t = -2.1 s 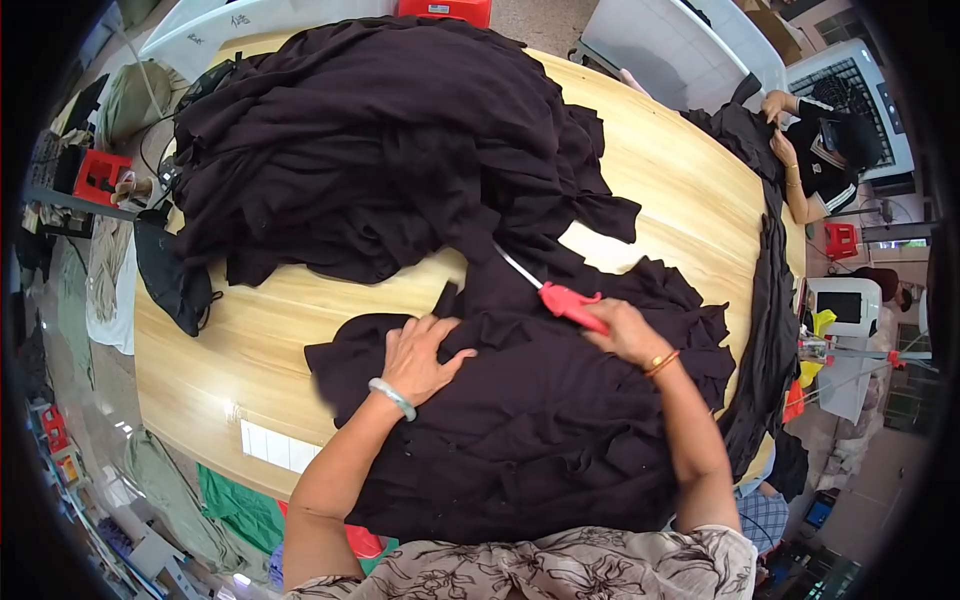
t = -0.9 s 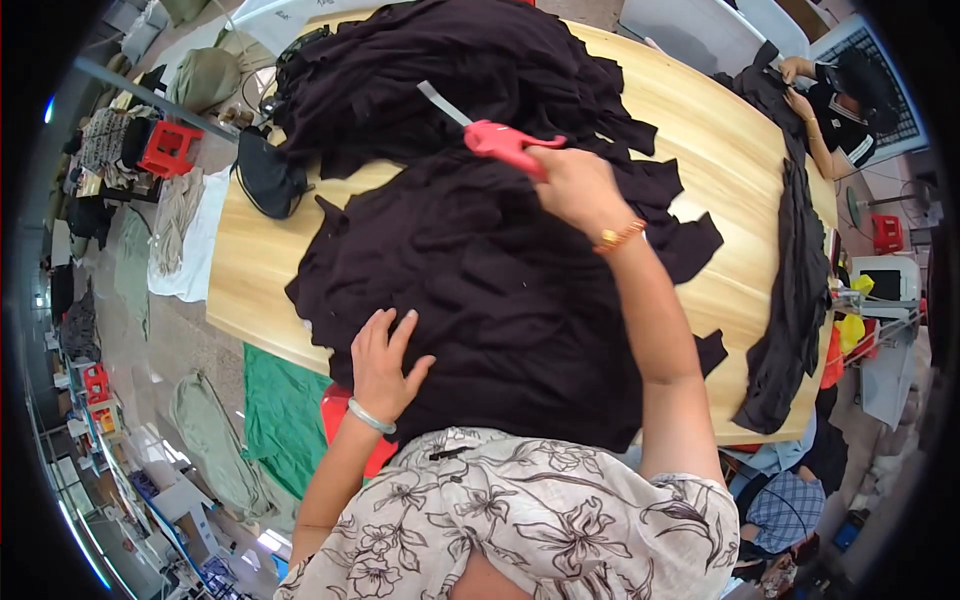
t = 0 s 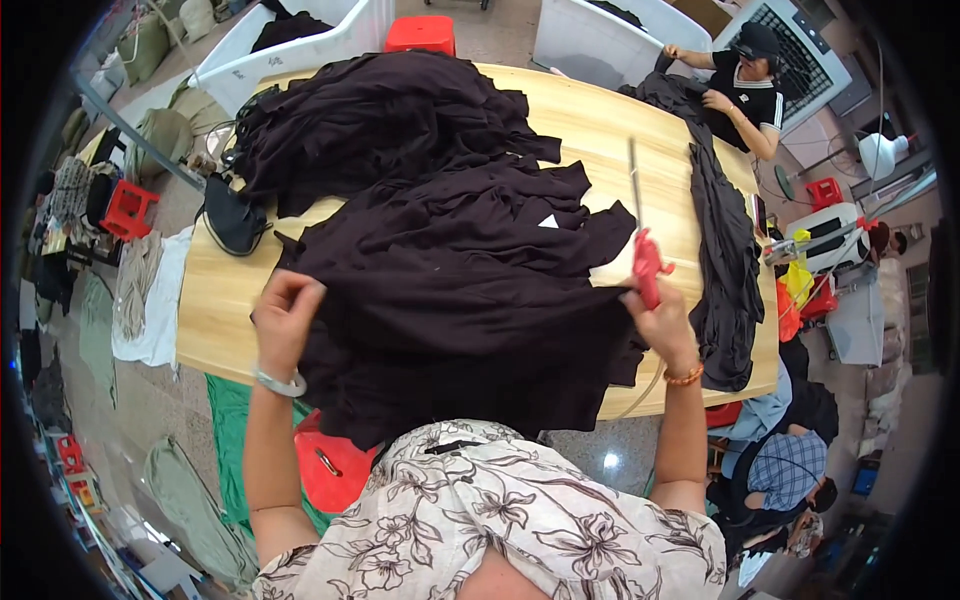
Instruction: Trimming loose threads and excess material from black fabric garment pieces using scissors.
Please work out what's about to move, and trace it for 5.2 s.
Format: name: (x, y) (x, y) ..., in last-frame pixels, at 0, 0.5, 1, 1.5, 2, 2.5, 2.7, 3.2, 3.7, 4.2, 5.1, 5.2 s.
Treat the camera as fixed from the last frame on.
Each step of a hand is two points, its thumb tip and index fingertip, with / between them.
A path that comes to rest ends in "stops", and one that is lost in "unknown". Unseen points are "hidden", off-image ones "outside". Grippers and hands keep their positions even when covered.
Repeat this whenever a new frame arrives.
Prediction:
red air blow gun with metal nozzle: (646, 261) (593, 298) (541, 381) (500, 361) (462, 315) (495, 360) (492, 359) (475, 376) (464, 384) (603, 315) (518, 385) (522, 384)
black button-up shirt: (465, 315) (473, 293) (469, 299) (482, 292) (475, 287) (472, 299) (473, 293) (463, 296) (473, 302) (475, 300) (479, 293) (479, 292)
left hand: (318, 285)/(312, 286) (361, 288)/(361, 279) (392, 263)/(385, 257) (401, 240)/(403, 246) (395, 237)/(400, 242) (374, 311)/(377, 285) (395, 301)/(394, 276) (375, 300)/(382, 296) (356, 317)/(362, 300) (421, 330)/(418, 307) (422, 325)/(420, 315) (415, 325)/(414, 313)
right hand: (628, 297)/(628, 283) (570, 326)/(580, 325) (559, 401)/(566, 395) (515, 379)/(514, 352) (477, 337)/(490, 325) (514, 378)/(511, 360) (512, 376)/(507, 356) (491, 392)/(497, 378) (469, 409)/(480, 392) (606, 337)/(616, 332) (538, 404)/(541, 389) (537, 398)/(536, 380)

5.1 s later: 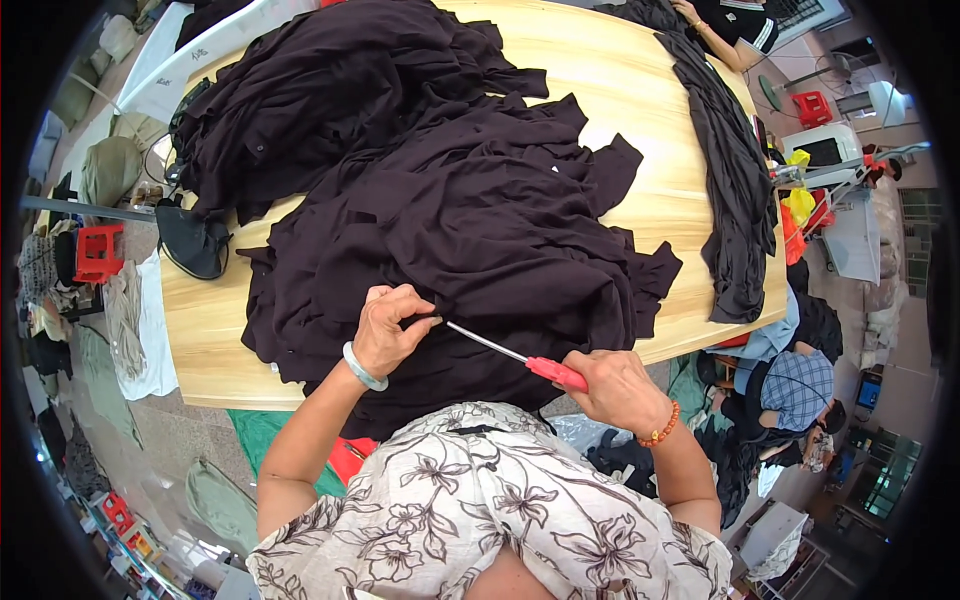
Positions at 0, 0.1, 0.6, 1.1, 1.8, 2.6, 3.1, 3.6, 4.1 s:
red air blow gun with metal nozzle: (547, 369) (553, 371) (533, 369) (524, 382) (508, 391) (502, 377) (479, 361) (528, 286) (573, 213)
black button-up shirt: (487, 270) (488, 270) (477, 278) (483, 272) (483, 285) (476, 255) (491, 251) (357, 14) (306, 91)
left hand: (432, 321)/(427, 312) (424, 324)/(420, 311) (395, 333)/(392, 321) (397, 334)/(393, 325) (381, 296)/(374, 288) (378, 237)/(402, 195) (320, 200)/(314, 172) (126, 53)/(121, 39) (306, 300)/(303, 294)
right hand: (571, 387)/(572, 371) (570, 384)/(567, 365) (551, 379)/(545, 361) (540, 398)/(547, 381) (535, 404)/(531, 384) (526, 387)/(509, 367) (506, 373)/(490, 344) (659, 113)/(653, 80) (560, 243)/(575, 233)

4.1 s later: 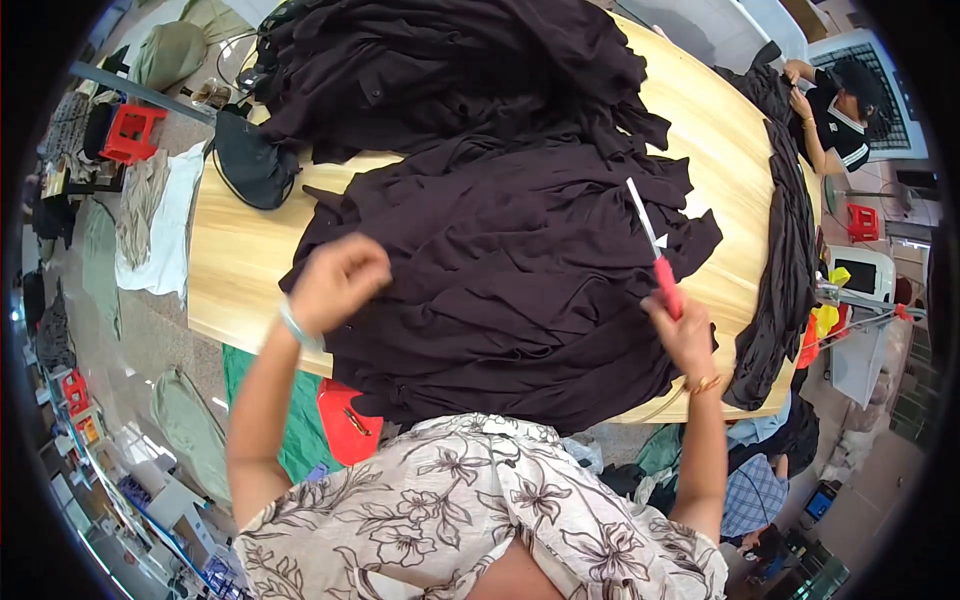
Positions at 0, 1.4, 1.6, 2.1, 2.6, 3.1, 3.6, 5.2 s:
red air blow gun with metal nozzle: (665, 280) (907, 243) (756, 331) (659, 379) (580, 394) (581, 371) (581, 351) (560, 313)
black button-up shirt: (502, 322) (730, 299) (608, 285) (578, 285) (581, 282) (577, 283) (584, 279) (598, 289)
left hand: (385, 278)/(381, 268) (297, 123)/(288, 95) (405, 331)/(412, 322) (512, 308)/(506, 292) (497, 292)/(494, 292) (480, 239)/(476, 251) (484, 253)/(483, 268) (477, 343)/(472, 333)
right hand: (646, 304)/(659, 298) (881, 251)/(892, 238) (751, 343)/(753, 323) (648, 402)/(665, 393) (583, 412)/(592, 396) (586, 388)/(592, 369) (581, 370)/(587, 348) (553, 330)/(555, 324)

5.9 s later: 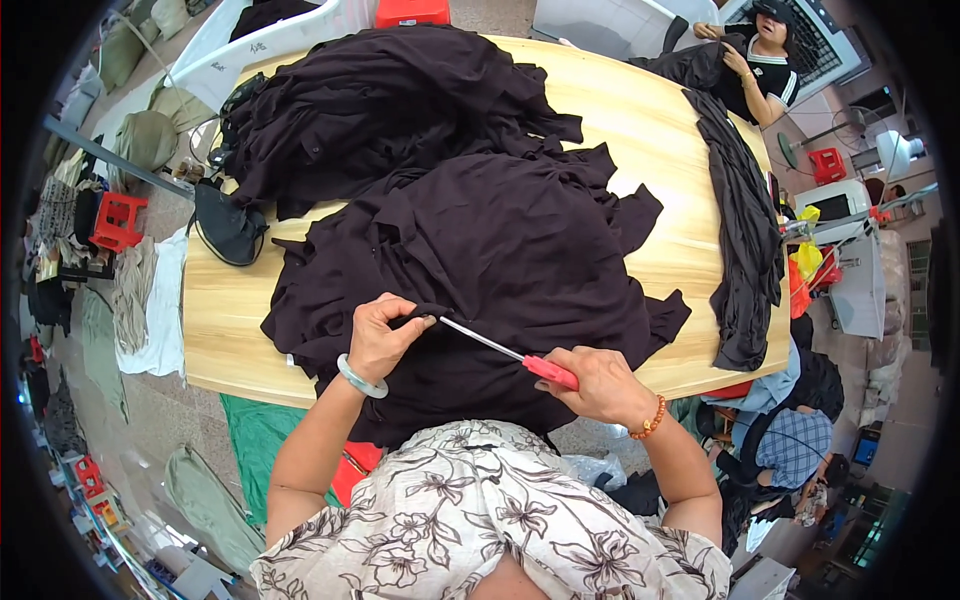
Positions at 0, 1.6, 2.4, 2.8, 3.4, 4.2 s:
red air blow gun with metal nozzle: (545, 369) (619, 54) (560, 340) (559, 357) (619, 221) (729, 272)
black button-up shirt: (502, 262) (380, 37) (406, 95) stops
black button-up shirt: hidden (470, 355) (470, 355) (483, 364) (485, 254) (508, 248)
left hand: (427, 321)/(424, 319) (172, 10)/(166, 3) (388, 313)/(385, 306) (396, 429)/(393, 383) (390, 248)/(364, 220) (366, 167)/(376, 144)
right hand: (545, 386)/(550, 367) (623, 60)/(630, 44) (560, 386)/(571, 338) (559, 393)/(569, 358) (605, 251)/(625, 236) (701, 290)/(700, 287)

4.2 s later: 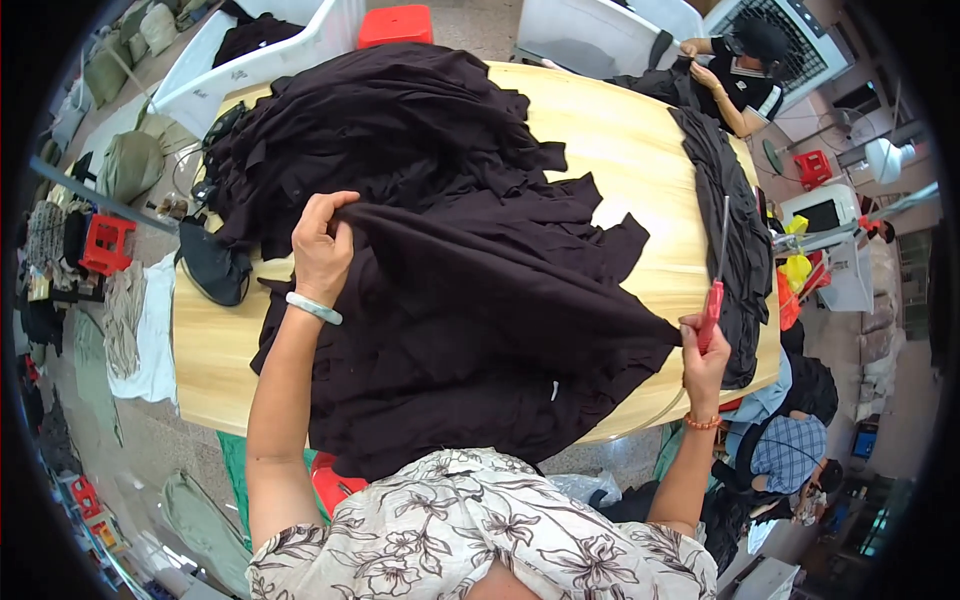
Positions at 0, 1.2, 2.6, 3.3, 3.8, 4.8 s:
red air blow gun with metal nozzle: (713, 306) (615, 381) (528, 375) (536, 390) (524, 397) (536, 369)
black button-up shirt: (487, 300) (473, 327) (481, 325) (469, 328) (472, 335) (474, 313)
left hand: (342, 218)/(351, 196) (349, 400)/(355, 381) (426, 322)/(421, 317) (417, 373)/(411, 367) (422, 364)/(414, 361) (425, 303)/(417, 308)
right hand: (684, 326)/(683, 322) (617, 406)/(625, 397) (541, 393)/(543, 370) (555, 405)/(538, 382) (539, 411)/(532, 392) (540, 385)/(542, 361)

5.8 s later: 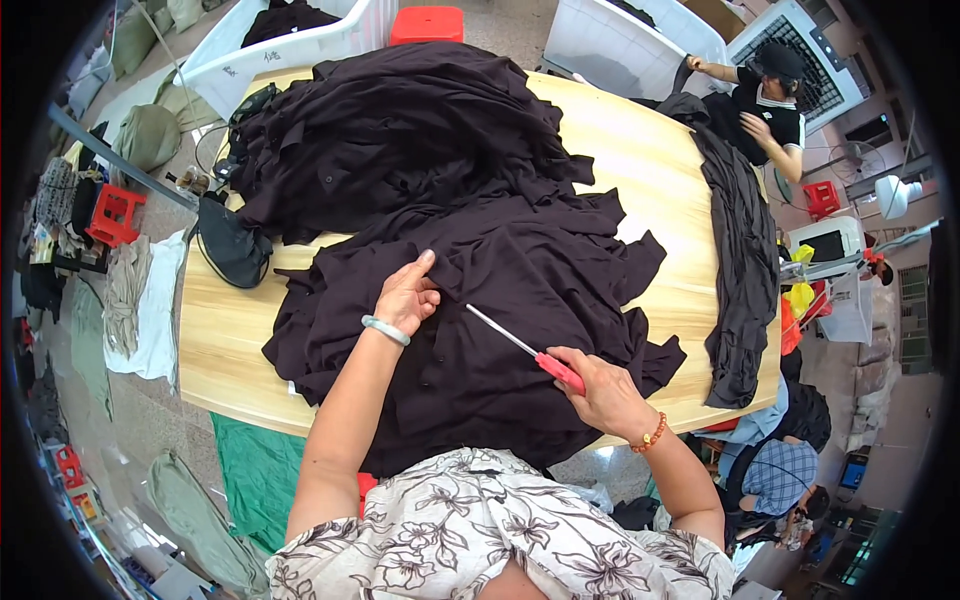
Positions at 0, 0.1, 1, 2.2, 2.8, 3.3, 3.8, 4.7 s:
red air blow gun with metal nozzle: (555, 367) (550, 362) (520, 336) (555, 368) (537, 429) (571, 300) (591, 187) (579, 297)
black button-up shirt: (502, 330) (505, 327) (496, 321) (507, 332) (491, 324) (454, 273) (412, 115) (412, 115)
stack of black shirts: (525, 217) (525, 217) (525, 217) (525, 217) (525, 217) (525, 217) (525, 217) (481, 323)
left hand: (429, 253)/(432, 266) (436, 259)/(429, 265) (435, 290)/(437, 289) (457, 384)/(444, 360) (416, 291)/(419, 283) (234, 277)/(235, 231) (301, 164)/(291, 144) (454, 283)/(436, 288)
right hand: (567, 387)/(556, 353) (561, 379)/(554, 346) (532, 358)/(530, 328) (563, 386)/(558, 357) (549, 441)/(545, 423) (578, 328)/(572, 302) (595, 207)/(616, 210) (583, 314)/(592, 310)

